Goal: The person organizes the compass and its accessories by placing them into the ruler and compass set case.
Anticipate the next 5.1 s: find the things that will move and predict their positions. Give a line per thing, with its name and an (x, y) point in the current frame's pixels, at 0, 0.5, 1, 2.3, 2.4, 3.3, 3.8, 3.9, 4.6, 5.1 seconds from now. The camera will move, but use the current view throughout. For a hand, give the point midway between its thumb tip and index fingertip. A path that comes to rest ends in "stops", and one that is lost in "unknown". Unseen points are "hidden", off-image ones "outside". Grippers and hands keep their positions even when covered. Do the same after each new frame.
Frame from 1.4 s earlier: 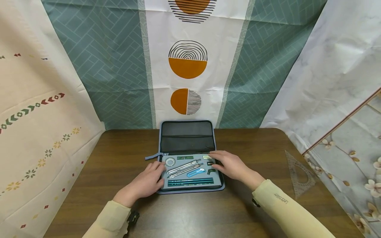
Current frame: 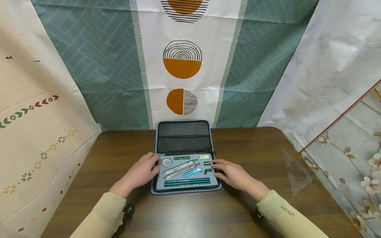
clear plastic triangle ruler: (296, 173) (296, 173) (296, 173) (296, 173) (296, 173) (296, 173) (296, 173) (296, 173) (296, 173) (285, 169)
left hand: (157, 164) (150, 144) (153, 142) (155, 147) stops
right hand: (211, 172) (212, 171) (211, 171) (211, 171) (211, 171) (237, 171) (283, 174) (285, 174) (285, 176) (277, 174)

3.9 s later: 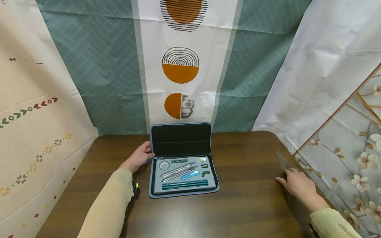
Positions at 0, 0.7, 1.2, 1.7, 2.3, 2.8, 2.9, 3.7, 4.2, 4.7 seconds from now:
clear plastic triangle ruler: (291, 173) (290, 173) (280, 169) (264, 167) (254, 165) stops
right hand: (280, 176) (280, 177) (273, 175) (261, 174) (252, 172) (259, 164) (263, 165) (263, 167) (266, 167) unknown

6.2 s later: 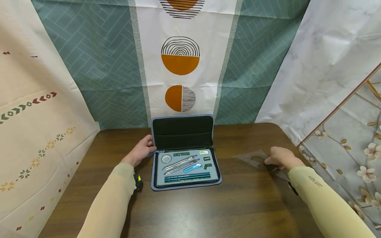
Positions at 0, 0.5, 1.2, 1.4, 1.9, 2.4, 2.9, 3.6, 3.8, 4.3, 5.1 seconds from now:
clear plastic triangle ruler: (261, 161) (264, 161) (264, 158) (263, 158) (254, 152) (239, 142) (214, 132) (192, 124) (188, 122) (186, 122) (185, 127)
right hand: (269, 162) (271, 162) (273, 161) (272, 159) (261, 151) (248, 140) (228, 130) (204, 122) (200, 120) (197, 120) (196, 124)

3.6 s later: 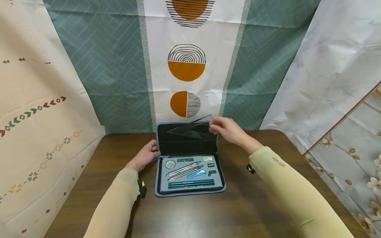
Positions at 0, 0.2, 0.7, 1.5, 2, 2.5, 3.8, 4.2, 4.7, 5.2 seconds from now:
blue zippered compass set case: (189, 159) (189, 159) (189, 159) (189, 159) (189, 159) (189, 158) (189, 159) (189, 163) (190, 168) (191, 173)
clear plastic triangle ruler: (197, 129) (193, 127) (191, 127) (190, 132) (188, 136) (188, 138) (190, 141) (190, 141) hidden hidden
left hand: (159, 149) (159, 149) (159, 149) (159, 149) (159, 148) (159, 148) (160, 146) (159, 147) (154, 153) (157, 161)
right hand: (209, 128) (205, 126) (202, 125) (201, 130) (197, 133) (195, 137) (204, 144) (219, 154) (228, 159) (231, 161)

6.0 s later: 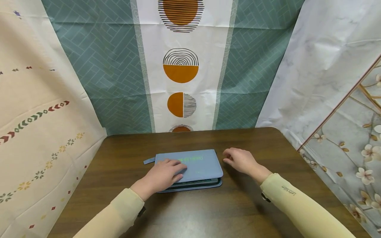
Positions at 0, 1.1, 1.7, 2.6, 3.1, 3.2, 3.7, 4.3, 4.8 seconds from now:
left hand: (182, 173) (189, 180) stops
right hand: (223, 159) (216, 153) (216, 153) (219, 157) (220, 161) (220, 162) (222, 171) (225, 180) (225, 186)

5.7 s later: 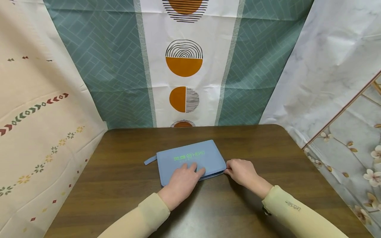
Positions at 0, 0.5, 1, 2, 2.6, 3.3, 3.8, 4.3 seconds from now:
left hand: (196, 176) (190, 186) (189, 186) (201, 184) stops
right hand: (226, 174) (226, 160) (223, 153) (216, 142) (216, 147) (216, 153) (215, 160) (214, 168)

